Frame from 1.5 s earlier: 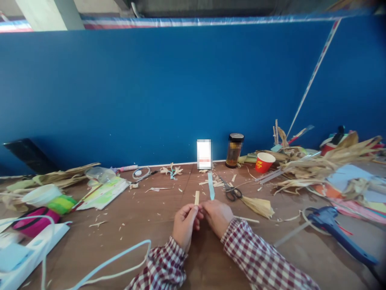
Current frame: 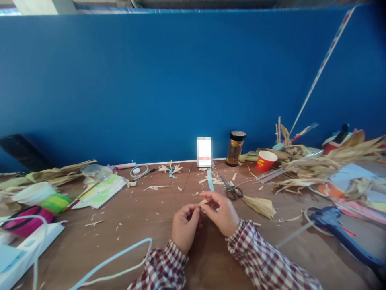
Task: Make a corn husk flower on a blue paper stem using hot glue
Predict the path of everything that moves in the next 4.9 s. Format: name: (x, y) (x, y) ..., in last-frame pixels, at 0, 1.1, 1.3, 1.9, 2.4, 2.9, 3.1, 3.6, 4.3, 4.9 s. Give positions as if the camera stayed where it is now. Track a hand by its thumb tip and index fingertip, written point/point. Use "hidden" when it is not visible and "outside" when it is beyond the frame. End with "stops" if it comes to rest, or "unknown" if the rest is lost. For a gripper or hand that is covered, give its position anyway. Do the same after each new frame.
short corn husk strip: (201, 203) (201, 207) (203, 206) (196, 200) (193, 203) stops
left hand: (202, 208)/(203, 209) (202, 209)/(202, 213) (201, 208)/(202, 212) (193, 203)/(195, 205) (189, 203)/(183, 192) (193, 204)/(190, 196) (193, 204)/(191, 197) (194, 206)/(194, 200) (195, 206)/(195, 200) (203, 210)/(203, 206)
right hand: (204, 205)/(200, 199) (206, 199)/(204, 206) (207, 198)/(208, 203) (211, 185)/(210, 183) (197, 196)/(194, 198) (219, 181)/(216, 184) (216, 179)/(215, 180) (220, 179)/(218, 177) (220, 187)/(217, 189) (204, 204)/(203, 205)

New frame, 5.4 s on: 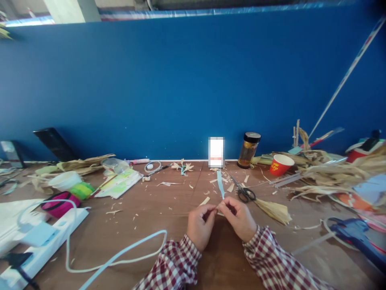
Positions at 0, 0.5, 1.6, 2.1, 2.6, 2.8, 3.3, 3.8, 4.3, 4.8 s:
short corn husk strip: (218, 207) (215, 203) (207, 196) (213, 199) (217, 205) (218, 207) (218, 210) (218, 211) (215, 203) (217, 210)
thin wooden stick: (237, 222) (237, 222) (240, 213) (240, 213) (244, 215) (243, 216) (245, 219) (249, 219) (259, 206) (249, 219)
left hand: (216, 210)/(219, 211) (212, 208)/(214, 209) (212, 202)/(209, 200) (217, 206)/(215, 209) (220, 210)/(217, 214) (221, 210)/(219, 215) (222, 212)/(220, 216) (223, 213)/(221, 218) (217, 207)/(217, 212) (222, 212)/(221, 217)
right hand: (221, 205)/(222, 212) (231, 194)/(229, 202) (223, 207)/(217, 204) (223, 206)/(220, 207) (222, 210)/(217, 206) (221, 212)/(216, 203) (222, 211)/(219, 209) (222, 208)/(219, 212) (235, 193)/(231, 187) (220, 207)/(218, 211)

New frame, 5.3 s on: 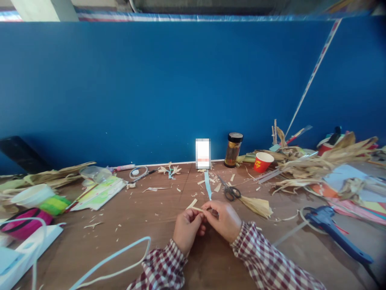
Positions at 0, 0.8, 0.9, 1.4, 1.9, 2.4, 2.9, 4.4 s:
short corn husk strip: (203, 212) (197, 204) (200, 205) (202, 211) (203, 211) (199, 204) (206, 208) (196, 208)
thin wooden stick: (226, 218) (226, 211) (224, 215) (227, 217) (227, 217) (231, 207) (232, 214) (227, 214)
left hand: (206, 213)/(204, 216) (201, 207)/(200, 209) (203, 208)/(201, 212) (205, 212)/(204, 215) (206, 213)/(205, 217) (201, 208)/(200, 213) (209, 214)/(206, 218) (196, 204)/(195, 204)
right hand: (205, 211)/(202, 210) (210, 202)/(207, 193) (206, 208)/(203, 201) (205, 210)/(204, 211) (205, 209)/(204, 211) (215, 197)/(212, 191) (211, 203)/(209, 207) (210, 205)/(205, 204)

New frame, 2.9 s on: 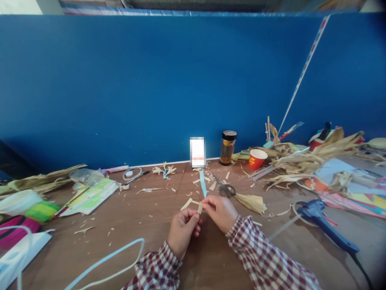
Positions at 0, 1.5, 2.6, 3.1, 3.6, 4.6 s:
short corn husk strip: (200, 208) (190, 208) (196, 208) (197, 211) (193, 206) (185, 198)
thin wooden stick: (226, 213) (221, 212) (222, 212) (220, 215) (220, 211) (233, 194)
left hand: (202, 214)/(200, 218) (190, 204)/(189, 204) (198, 210)/(196, 212) (199, 212)/(197, 215) (196, 209)/(194, 212) (179, 203)/(181, 203)
right hand: (204, 202)/(203, 206) (204, 205)/(198, 204) (204, 204)/(200, 205) (199, 210)/(198, 212) (203, 204)/(200, 190) (220, 187)/(219, 186)

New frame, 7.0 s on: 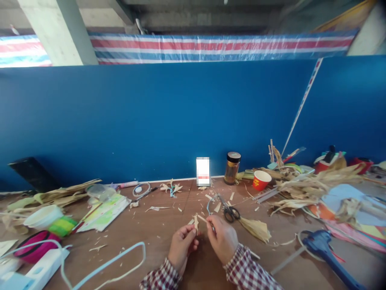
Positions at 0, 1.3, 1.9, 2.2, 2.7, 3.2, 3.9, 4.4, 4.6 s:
short corn husk strip: (196, 222) (200, 231) (201, 230) (201, 227) (201, 228) (205, 231) (202, 230) (203, 227) (200, 225)
thin wooden stick: (227, 236) (221, 236) (224, 233) (237, 220) (222, 235) (239, 223) (224, 236) (236, 221) (224, 228)
left hand: (197, 228)/(198, 228) (202, 233)/(202, 234) (202, 233)/(203, 242) (202, 233)/(204, 238) (203, 233)/(204, 239) (203, 235)/(202, 242) (203, 233)/(202, 239) (201, 232)/(202, 236) (200, 230)/(202, 231)
right hand: (209, 224)/(205, 223) (203, 233)/(198, 227) (204, 229)/(199, 230) (221, 209)/(216, 206) (203, 229)/(203, 235) (219, 212)/(214, 212) (203, 227)/(201, 235) (219, 209)/(215, 206) (204, 227)/(206, 221)

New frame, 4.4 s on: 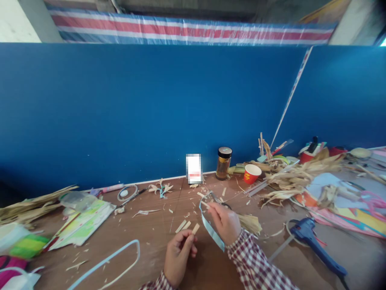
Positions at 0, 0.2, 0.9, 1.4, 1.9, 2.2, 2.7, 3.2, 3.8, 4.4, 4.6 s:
short corn husk strip: (195, 230) (193, 228) (189, 226) (186, 224) (192, 233) (193, 234) (193, 234) (193, 232) (194, 228) (191, 226) (195, 233)
thin wooden stick: (229, 220) (217, 228) (212, 235) (220, 228) (217, 232) (215, 234) (216, 234) (234, 219) (214, 235) (221, 226) (216, 232)
left hand: (194, 236)/(195, 238) (193, 234)/(194, 233) (189, 231)/(192, 235) (190, 231)/(190, 231) (194, 236)/(196, 239) (195, 236)/(196, 239) (194, 236)/(196, 241) (193, 237)/(194, 243) (195, 236)/(196, 239) (192, 234)/(192, 239) (197, 238)/(197, 243)
right hand: (212, 209)/(208, 206) (197, 230)/(198, 223) (194, 236)/(192, 237) (201, 227)/(196, 217) (196, 231)/(192, 231) (195, 234)/(193, 232) (196, 232)/(191, 234) (212, 209)/(208, 211) (195, 233)/(195, 233) (200, 223)/(202, 218) (195, 232)/(197, 234)

